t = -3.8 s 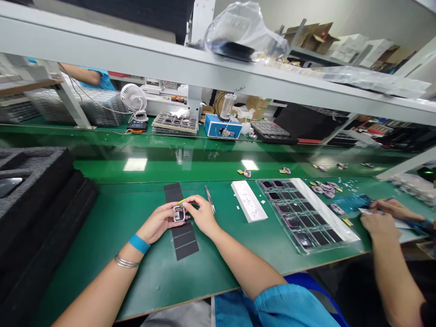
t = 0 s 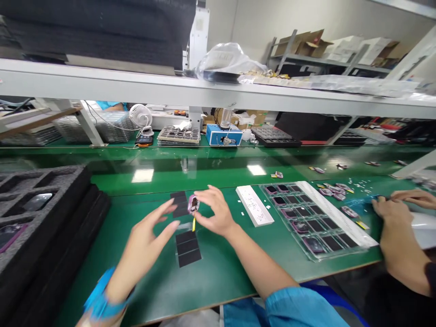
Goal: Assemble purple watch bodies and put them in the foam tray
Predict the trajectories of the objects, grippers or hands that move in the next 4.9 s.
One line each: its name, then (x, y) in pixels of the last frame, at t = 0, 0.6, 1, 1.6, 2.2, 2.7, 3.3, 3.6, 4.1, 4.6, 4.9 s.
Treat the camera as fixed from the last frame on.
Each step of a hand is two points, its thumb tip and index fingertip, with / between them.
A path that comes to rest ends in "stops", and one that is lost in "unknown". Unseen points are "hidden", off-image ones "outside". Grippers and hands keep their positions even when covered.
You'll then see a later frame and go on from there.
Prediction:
purple watch body with yellow battery: (193, 204) (187, 212) (186, 212) (188, 211) (188, 207) (187, 212) (186, 211) (180, 208) (189, 221) (174, 209) (175, 206)
left hand: (175, 220)/(173, 202) (186, 222)/(186, 205) (185, 224)/(186, 207) (185, 223)/(186, 206) (182, 213)/(182, 199) (184, 218)/(185, 205) (186, 217)/(185, 204) (178, 210)/(178, 199) (189, 223)/(192, 214) (175, 205)/(175, 200) (177, 202)/(177, 197)
right hand: (195, 212)/(193, 199) (187, 218)/(187, 217) (186, 221)/(186, 219) (187, 219)/(186, 219) (226, 195)/(224, 195) (189, 214)/(189, 214) (190, 215)/(188, 219) (188, 221)/(188, 217) (192, 215)/(188, 207) (190, 210)/(186, 211) (190, 209)/(186, 209)

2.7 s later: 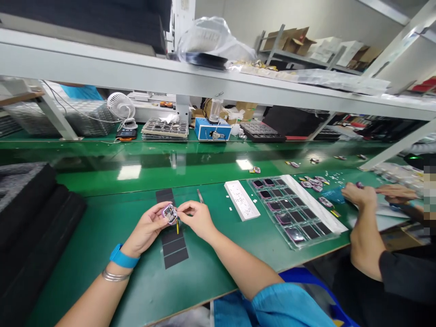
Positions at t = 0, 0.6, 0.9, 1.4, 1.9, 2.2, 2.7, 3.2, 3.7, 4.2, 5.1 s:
purple watch body with yellow battery: (170, 214) (170, 213) (163, 209) (174, 223) (158, 208) (163, 204) (163, 205) (166, 213) (167, 218) (167, 219) (170, 219)
left hand: (170, 218)/(171, 204) (172, 217)/(171, 202) (162, 209)/(163, 198) (176, 222)/(179, 213) (160, 204)/(161, 199) (162, 201)/(163, 195) (163, 201)/(164, 196) (170, 209)/(170, 203) (174, 212)/(175, 205) (173, 213)/(174, 207) (177, 218)/(177, 208)
right hand: (175, 213)/(175, 213) (177, 214)/(174, 218) (174, 221)/(174, 216) (179, 214)/(174, 206) (177, 208)/(174, 209) (177, 207)/(173, 207) (177, 203)/(175, 208) (177, 211)/(182, 212) (171, 220)/(176, 214) (172, 219)/(173, 217) (175, 209)/(173, 210)

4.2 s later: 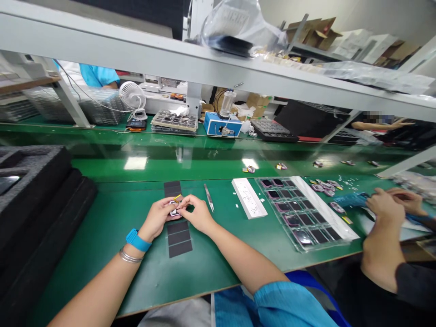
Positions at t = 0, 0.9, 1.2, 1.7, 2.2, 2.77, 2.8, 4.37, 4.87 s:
purple watch body with yellow battery: (174, 210) (178, 210) (175, 207) (178, 206) (172, 200) (146, 191) (147, 191) hidden hidden
purple watch body with yellow battery: (250, 169) (250, 169) (250, 169) (250, 169) (250, 169) (250, 169) (250, 169) (236, 170) (229, 167)
left hand: (181, 204)/(181, 198) (185, 210)/(185, 200) (178, 206)/(181, 198) (182, 208)/(184, 198) (174, 199)/(176, 190) (157, 192)/(149, 179) (157, 192)/(150, 179) (185, 234)/(188, 210) (184, 210)/(183, 196)
right hand: (179, 210)/(180, 208) (183, 201)/(181, 201) (179, 209)/(173, 211) (178, 213)/(177, 196) (178, 207)/(178, 192) unknown

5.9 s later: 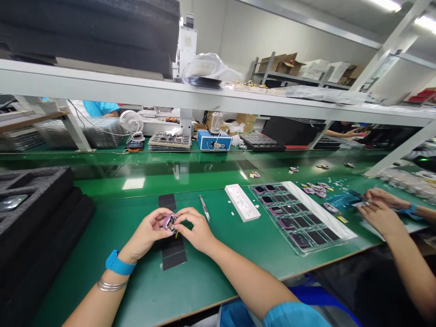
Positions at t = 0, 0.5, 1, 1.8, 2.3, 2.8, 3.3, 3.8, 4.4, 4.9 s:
left hand: (173, 232)/(171, 215) (171, 224)/(170, 210) (173, 227)/(173, 212) (176, 228)/(174, 213) (170, 223)/(169, 210) (169, 224)/(170, 211) (178, 228)/(180, 219) (171, 222)/(171, 217) stops
right hand: (174, 226)/(174, 225) (203, 200)/(203, 202) (185, 213)/(184, 212) (180, 221)/(177, 223) (174, 226)/(174, 215) (182, 216)/(182, 209) (180, 219)/(172, 213) (183, 230)/(181, 233) (180, 231)/(179, 234) (180, 224)/(182, 225)

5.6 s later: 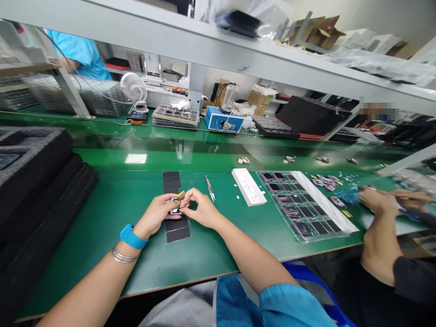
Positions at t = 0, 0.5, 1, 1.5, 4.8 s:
right hand: (181, 210)/(186, 203) (182, 210)/(182, 207) (185, 195)/(184, 196) (179, 203)/(175, 205) unknown

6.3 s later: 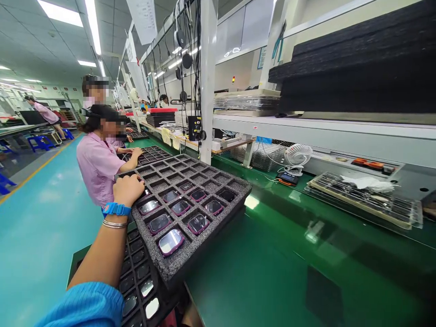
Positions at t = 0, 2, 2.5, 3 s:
left hand: (143, 180)/(139, 179) outside outside outside

